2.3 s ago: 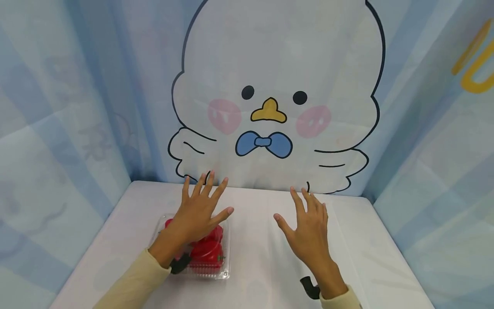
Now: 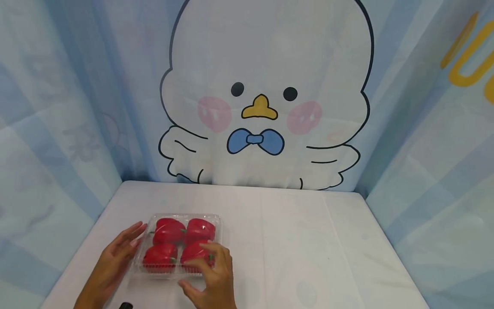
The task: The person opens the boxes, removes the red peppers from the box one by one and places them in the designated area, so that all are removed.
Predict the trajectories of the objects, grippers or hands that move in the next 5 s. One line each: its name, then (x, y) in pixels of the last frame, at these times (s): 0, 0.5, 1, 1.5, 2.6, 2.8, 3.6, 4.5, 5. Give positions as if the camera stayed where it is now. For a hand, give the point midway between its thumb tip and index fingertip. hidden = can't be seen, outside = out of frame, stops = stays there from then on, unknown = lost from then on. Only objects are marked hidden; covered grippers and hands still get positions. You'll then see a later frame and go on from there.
clear plastic clamshell box: (178, 245) (177, 244) (177, 243) (177, 244) (177, 241) (177, 240) (177, 239) (176, 236) (176, 234)
left hand: (143, 227) (143, 232) (145, 233) (144, 232) (149, 236) stops
right hand: (185, 269) (179, 273) (180, 271) (183, 268) (186, 261) (185, 261) (184, 257) (185, 248) (185, 240)

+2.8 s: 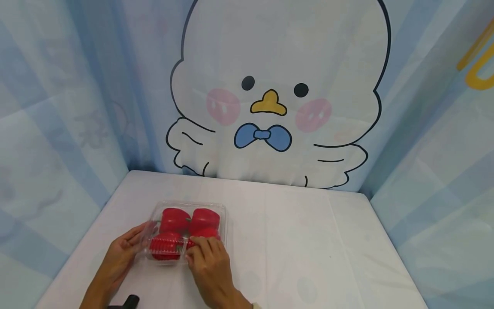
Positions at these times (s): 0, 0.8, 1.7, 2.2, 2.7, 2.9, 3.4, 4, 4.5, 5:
clear plastic clamshell box: (184, 232) (185, 230) (185, 227) (185, 225) (188, 224) (190, 224) (191, 222) (193, 220) stops
right hand: (191, 252) (189, 248) (191, 240) (191, 232) (200, 205) (204, 197) (216, 184) (228, 179) (231, 181) (235, 181)

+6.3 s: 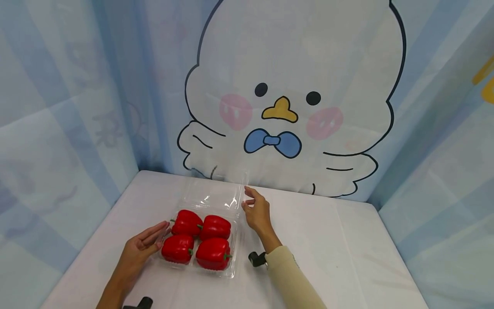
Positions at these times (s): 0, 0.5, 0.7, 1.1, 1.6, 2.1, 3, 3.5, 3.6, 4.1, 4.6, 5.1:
right hand: (245, 194) (244, 198) (244, 199) (244, 199) (245, 195) (234, 201) (216, 216) (213, 220) stops

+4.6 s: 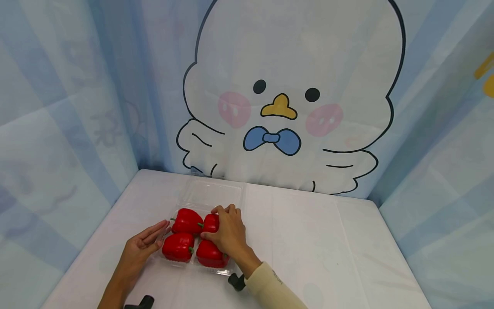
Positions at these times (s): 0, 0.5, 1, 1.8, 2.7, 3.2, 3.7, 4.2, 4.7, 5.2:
red bell pepper: (213, 223) (214, 222) (216, 219) (231, 215) (251, 217) (261, 223) (267, 227) (267, 229) stops
right hand: (209, 223) (211, 220) (214, 217) (229, 211) (250, 213) (259, 218) (265, 221) stops

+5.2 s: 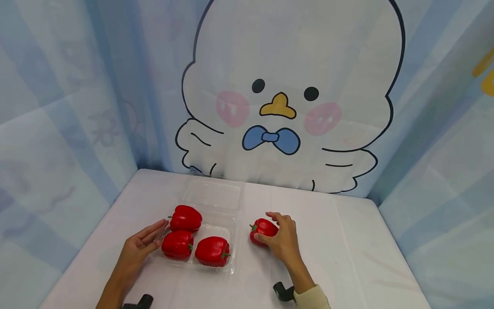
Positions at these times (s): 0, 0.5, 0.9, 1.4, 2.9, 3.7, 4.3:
red bell pepper: (212, 251) (212, 251) (212, 251) (212, 251) (210, 250) (210, 245) (218, 242)
right hand: (263, 223) (254, 218) (242, 221) (223, 231) (206, 246) (209, 238) (216, 235)

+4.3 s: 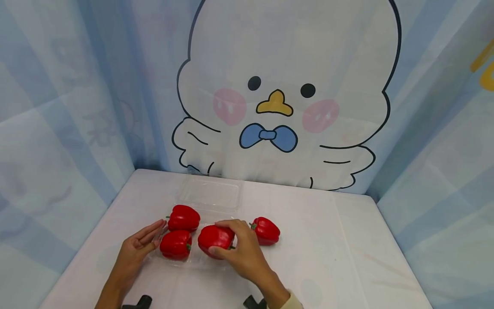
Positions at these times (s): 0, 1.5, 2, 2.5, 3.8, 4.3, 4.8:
red bell pepper: (215, 241) (258, 249) (262, 257) (263, 259) (259, 259) stops
right hand: (214, 235) (257, 240) (262, 247) (263, 251) (251, 242) (234, 230) (219, 225)

